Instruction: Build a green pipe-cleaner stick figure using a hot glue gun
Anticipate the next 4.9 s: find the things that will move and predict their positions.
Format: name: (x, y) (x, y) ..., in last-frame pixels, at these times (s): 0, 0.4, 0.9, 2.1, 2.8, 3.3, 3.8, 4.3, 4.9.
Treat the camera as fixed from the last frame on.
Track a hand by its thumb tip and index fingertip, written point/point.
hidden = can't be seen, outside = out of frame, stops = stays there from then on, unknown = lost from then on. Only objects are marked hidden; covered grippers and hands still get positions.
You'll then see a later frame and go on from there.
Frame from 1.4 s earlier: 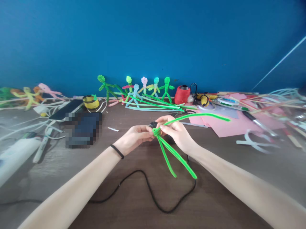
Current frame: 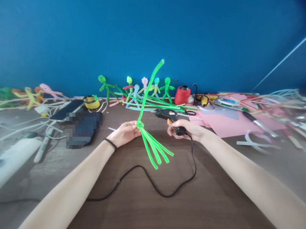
green pipe-cleaner figure with long strands: (141, 126) (144, 132) (144, 136) stops
black hot glue gun: (171, 118) (167, 124) (168, 126) stops
left hand: (138, 128)/(139, 126) (141, 132)/(142, 131) (141, 135)/(142, 135) stops
right hand: (172, 125)/(171, 129) (173, 138)/(166, 134) (173, 142)/(164, 139) (165, 139)/(170, 142) (166, 140)/(170, 142) (166, 140)/(170, 142) (166, 140)/(170, 142) (166, 140)/(169, 142) (164, 139)/(168, 141)

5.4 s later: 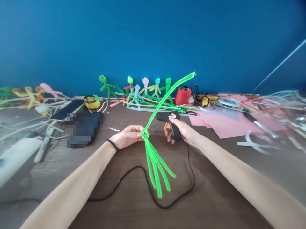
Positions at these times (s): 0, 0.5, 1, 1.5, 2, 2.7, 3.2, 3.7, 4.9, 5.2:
green pipe-cleaner figure with long strands: (145, 136) (145, 135) (148, 137) (153, 139) (151, 139) (152, 142) (153, 145) (154, 142) (156, 136) (156, 135)
black hot glue gun: (171, 121) (168, 126) (167, 127) (160, 124) stops
left hand: (141, 135)/(145, 134) (142, 135)/(144, 133) (145, 137)/(146, 136) (150, 139)/(149, 139) (149, 139)/(149, 138) (149, 141)/(150, 140) (150, 144)/(151, 141) (152, 136)/(151, 136) (156, 131)/(152, 133) (156, 133)/(153, 135)
right hand: (169, 118)/(166, 130) (164, 127)/(177, 138) (169, 124)/(173, 132) (157, 136)/(158, 135) (157, 135)/(163, 134) (158, 137)/(162, 138) (158, 142)/(158, 143) (158, 137)/(158, 139) (158, 131)/(160, 133) (158, 131)/(160, 134)

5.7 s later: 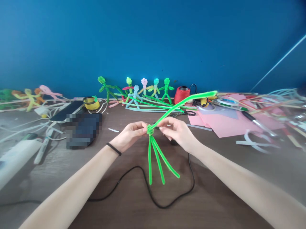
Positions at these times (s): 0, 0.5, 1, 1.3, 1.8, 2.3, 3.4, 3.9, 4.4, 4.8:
green pipe-cleaner figure with long strands: (151, 132) (150, 131) (146, 129) (145, 129) (145, 131) (145, 133) stops
black hot glue gun: (168, 130) (167, 127) (172, 118) (175, 118) (173, 121) (171, 124) stops
left hand: (148, 130)/(148, 131) (147, 130)/(145, 130) (144, 128)/(143, 128) (143, 128)/(141, 128) (142, 131)/(142, 131) (143, 133)/(143, 132) stops
right hand: (160, 129)/(159, 128) (164, 132)/(175, 135) (170, 119)/(168, 123) (175, 128)/(169, 125) (175, 134)/(170, 135) (170, 136)/(172, 140) (168, 137)/(175, 141) stops

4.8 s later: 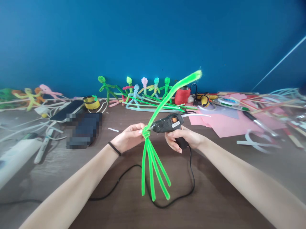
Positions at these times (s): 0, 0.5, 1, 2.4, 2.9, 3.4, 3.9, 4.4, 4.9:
green pipe-cleaner figure with long strands: (146, 134) (146, 134) (143, 130) (148, 134) (154, 137) (153, 137) (154, 139) (154, 138) (157, 133)
black hot glue gun: (171, 125) (171, 125) (175, 117) (166, 129) (159, 124) stops
left hand: (143, 132)/(145, 132) (143, 133)/(145, 132) (139, 131)/(142, 129) (145, 133)/(147, 132) (153, 135)/(152, 135) (151, 136)/(151, 135) (151, 138)/(152, 138) (151, 131)/(152, 132) (156, 129)/(154, 131)
right hand: (168, 136)/(177, 141) (168, 136)/(176, 141) (170, 124)/(170, 128) (166, 127)/(172, 134) (158, 131)/(163, 131) (159, 132)/(162, 132) (159, 136)/(160, 138) (158, 133)/(159, 136) (159, 129)/(162, 132)

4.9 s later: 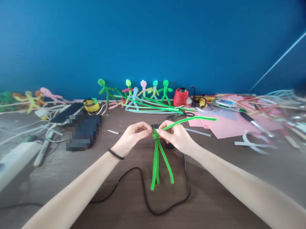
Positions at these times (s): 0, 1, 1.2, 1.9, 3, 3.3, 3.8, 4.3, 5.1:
green pipe-cleaner figure with long strands: (155, 135) (155, 136) (156, 136) (156, 134) (155, 134) (149, 130) (143, 126) (144, 129) (148, 133)
black hot glue gun: (156, 127) (156, 127) (156, 127) (156, 127) (156, 127) (163, 130) (167, 122) (173, 120) (172, 126)
left hand: (154, 131)/(152, 133) (154, 131)/(153, 133) (154, 132)/(153, 134) (154, 131)/(152, 132) (154, 132)/(151, 135) (148, 130)/(146, 131) (142, 128)/(140, 127) (143, 130)/(141, 129) (147, 133)/(145, 134)
right hand: (157, 132)/(160, 134) (156, 132)/(158, 134) (156, 131)/(157, 133) (157, 130)/(158, 131) (156, 133)/(158, 130) (164, 125)/(176, 134) (167, 126)/(167, 130) (176, 130)/(168, 129) (170, 136)/(175, 142)

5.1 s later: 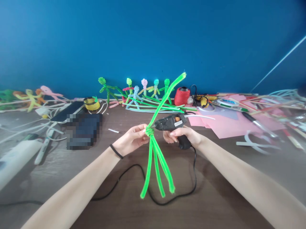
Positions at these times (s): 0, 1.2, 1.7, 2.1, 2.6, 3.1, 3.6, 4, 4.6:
green pipe-cleaner figure with long strands: (150, 132) (150, 133) (150, 133) (150, 132) (151, 133) (153, 135) (156, 136) (157, 139) (157, 140)
black hot glue gun: (174, 125) (173, 125) (173, 125) (174, 120) (167, 127) (165, 129) (160, 127) stops
left hand: (149, 132)/(146, 133) (148, 133)/(146, 133) (148, 133)/(147, 133) (148, 134)/(149, 130) (149, 134)/(147, 133) (150, 134)/(150, 134) (155, 135)/(153, 136) (156, 137)/(154, 138) (155, 139)/(156, 136)
right hand: (172, 135)/(177, 142) (172, 136)/(179, 142) (172, 136)/(177, 142) (172, 115)/(168, 125) (164, 125)/(172, 139) (166, 125)/(175, 135) (161, 131)/(166, 133) (162, 127)/(167, 134) (161, 133)/(165, 137)

